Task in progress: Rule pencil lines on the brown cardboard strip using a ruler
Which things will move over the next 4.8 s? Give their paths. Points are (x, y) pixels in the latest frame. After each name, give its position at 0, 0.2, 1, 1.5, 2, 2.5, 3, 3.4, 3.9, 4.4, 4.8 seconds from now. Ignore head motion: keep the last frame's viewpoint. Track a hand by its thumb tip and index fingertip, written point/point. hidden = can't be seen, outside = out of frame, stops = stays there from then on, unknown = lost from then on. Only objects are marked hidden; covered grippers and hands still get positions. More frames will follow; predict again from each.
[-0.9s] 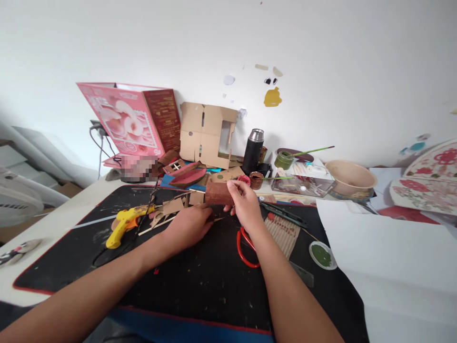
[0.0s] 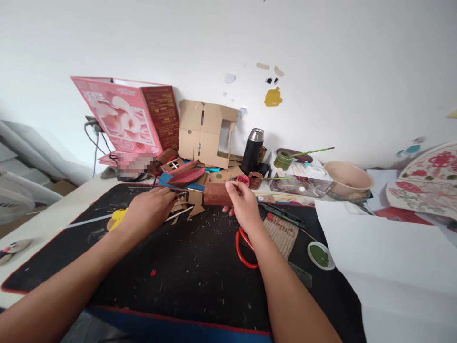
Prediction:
brown cardboard strip: (217, 193) (217, 194) (216, 194) (216, 194) (212, 194) (209, 190) (209, 190) (203, 186) (205, 190) (203, 189) (196, 189)
red pencil: hidden hidden hidden hidden hidden (229, 186) (231, 190) (228, 191) (224, 191) (227, 195) (223, 198)
left hand: (176, 200)/(176, 204) (176, 201)/(175, 205) (203, 194)/(204, 186) (209, 198)/(209, 181) (203, 190)/(204, 182) (199, 186)/(201, 178) (201, 188)/(202, 177) (190, 178)/(199, 181) (194, 180)/(200, 184) (187, 177)/(193, 178) (187, 185)/(183, 174)
right hand: (225, 180)/(224, 186) (225, 181)/(223, 186) (225, 181)/(224, 185) (223, 182)/(222, 184) (222, 182)/(220, 184) (222, 181)/(219, 188) (220, 183)/(220, 187) (219, 182)/(219, 188) (214, 186)/(218, 200) (214, 186)/(220, 203) (209, 193)/(215, 207)

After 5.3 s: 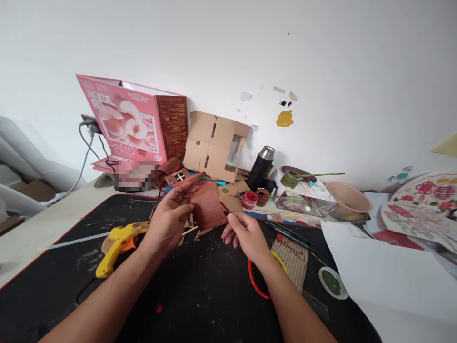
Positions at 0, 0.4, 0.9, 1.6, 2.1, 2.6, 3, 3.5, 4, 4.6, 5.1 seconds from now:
brown cardboard strip: (208, 207) (222, 222) (222, 224) (222, 226) (217, 216) (218, 215) (214, 220) (217, 192) (228, 211) (231, 215) (229, 239)
red pencil: (230, 212) (237, 210) (241, 219) (240, 219) (238, 219) (238, 220) (236, 223) hidden hidden hidden (261, 197)
left hand: (200, 206)/(196, 182) (215, 218)/(206, 185) (222, 216)/(220, 206) (222, 218)/(217, 205) (213, 204)/(213, 199) (222, 216)/(216, 200) (203, 200)/(199, 202) (199, 199)/(194, 199) (219, 215)/(222, 208) (222, 220)/(218, 216) (223, 243)/(222, 226)
right hand: (227, 213)/(226, 227) (228, 212)/(232, 225) (227, 212)/(229, 224) (226, 214)/(228, 223) (225, 215)/(226, 224) (225, 216)/(225, 224) (221, 220)/(223, 227) (245, 202)/(231, 212) (243, 203)/(241, 218) (240, 203)/(239, 217) (266, 193)/(258, 205)

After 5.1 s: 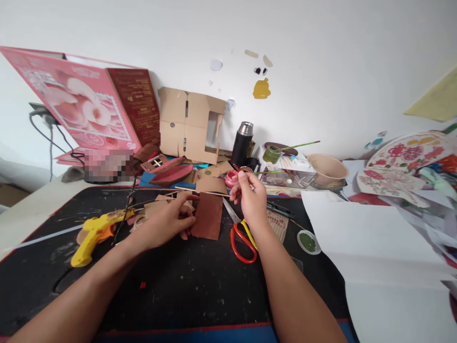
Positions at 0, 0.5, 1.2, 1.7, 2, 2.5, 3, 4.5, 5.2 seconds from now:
brown cardboard strip: (208, 216) (211, 226) stops
red pencil: (236, 171) (237, 172) (244, 167) (215, 189) (240, 187) (289, 233) (283, 237) (392, 264) (326, 245)
clear plastic ruler: (296, 264) (296, 264) (296, 264) (296, 264) (296, 264) (296, 264) (296, 264) (371, 270) (208, 245)
left hand: (201, 220)/(202, 206) (192, 223)/(194, 215) (209, 204)/(207, 203) (207, 202)/(208, 204) (207, 201)/(209, 200) (210, 204)/(213, 204) (212, 208)/(215, 208) (287, 259)/(281, 254) (212, 232)/(196, 244)
right hand: (239, 167)/(235, 181) (237, 169)/(233, 182) (254, 164)/(243, 179) (202, 194)/(205, 203) (231, 179)/(227, 192) (281, 264)/(281, 253) (283, 269)/(283, 262) (396, 295)/(410, 307) (322, 261)/(328, 270)

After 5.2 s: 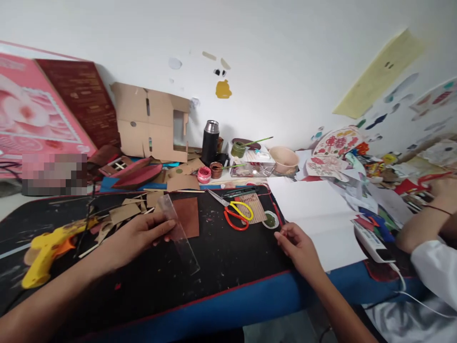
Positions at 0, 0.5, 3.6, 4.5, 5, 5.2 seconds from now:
red pencil: (278, 218) (220, 198) (193, 186) stops
clear plastic ruler: (179, 234) (181, 238) (188, 226) (188, 226) (187, 232) (186, 234)
right hand: (274, 230)/(280, 236) (212, 211)/(222, 215) (193, 194)/(193, 194) stops

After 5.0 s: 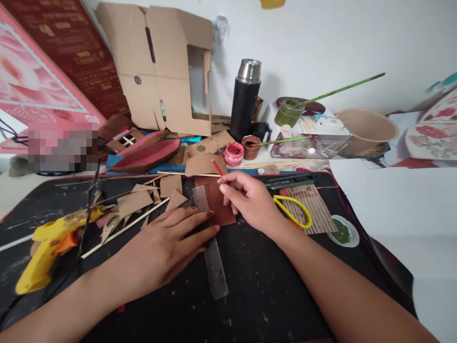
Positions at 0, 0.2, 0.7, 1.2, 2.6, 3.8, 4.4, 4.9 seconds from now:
clear plastic ruler: (211, 242) (210, 243) (205, 250) (196, 250) (205, 269) (218, 286) (220, 290) (216, 281)
left hand: (197, 242)/(218, 230) (198, 246)/(218, 235) (195, 261)/(217, 249) (190, 264)/(205, 263) (202, 254)/(215, 229) (215, 278)/(222, 254) (220, 295)/(226, 267) (196, 254)/(208, 230)
right hand: (220, 186)/(218, 185) (220, 187)/(218, 185) (219, 189)/(218, 187) (217, 191)/(216, 189) (216, 194)/(214, 191) stops

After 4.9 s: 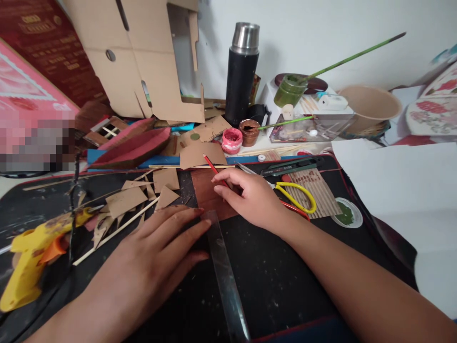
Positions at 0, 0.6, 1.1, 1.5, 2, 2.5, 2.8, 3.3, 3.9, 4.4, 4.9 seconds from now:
red pencil: (214, 169) (214, 169) (213, 168) (214, 169) (213, 169) (214, 172) (214, 171) (215, 172) (221, 164) (228, 174) (232, 176)
clear plastic ruler: (226, 276) (227, 276) (226, 276) (227, 278) (228, 285) (229, 287) (229, 285) (229, 287) (230, 288) (229, 286) (226, 277)
left hand: (201, 250)/(211, 224) (213, 260)/(215, 229) (214, 261)/(214, 229) (213, 261)/(213, 229) (212, 259)/(213, 230) (215, 261)/(214, 229) (216, 263)/(215, 230) (215, 262)/(215, 230) (214, 259)/(215, 229) (213, 260)/(216, 230) (213, 255)/(214, 231)
right hand: (216, 187)/(213, 184) (216, 188)/(213, 185) (216, 189)/(213, 184) (216, 188)/(213, 185) (217, 189)/(212, 185) (217, 189)/(213, 186) (217, 189)/(213, 185) (216, 187)/(213, 185) (218, 177)/(218, 173) (223, 174)/(217, 163) (220, 180)/(224, 176)

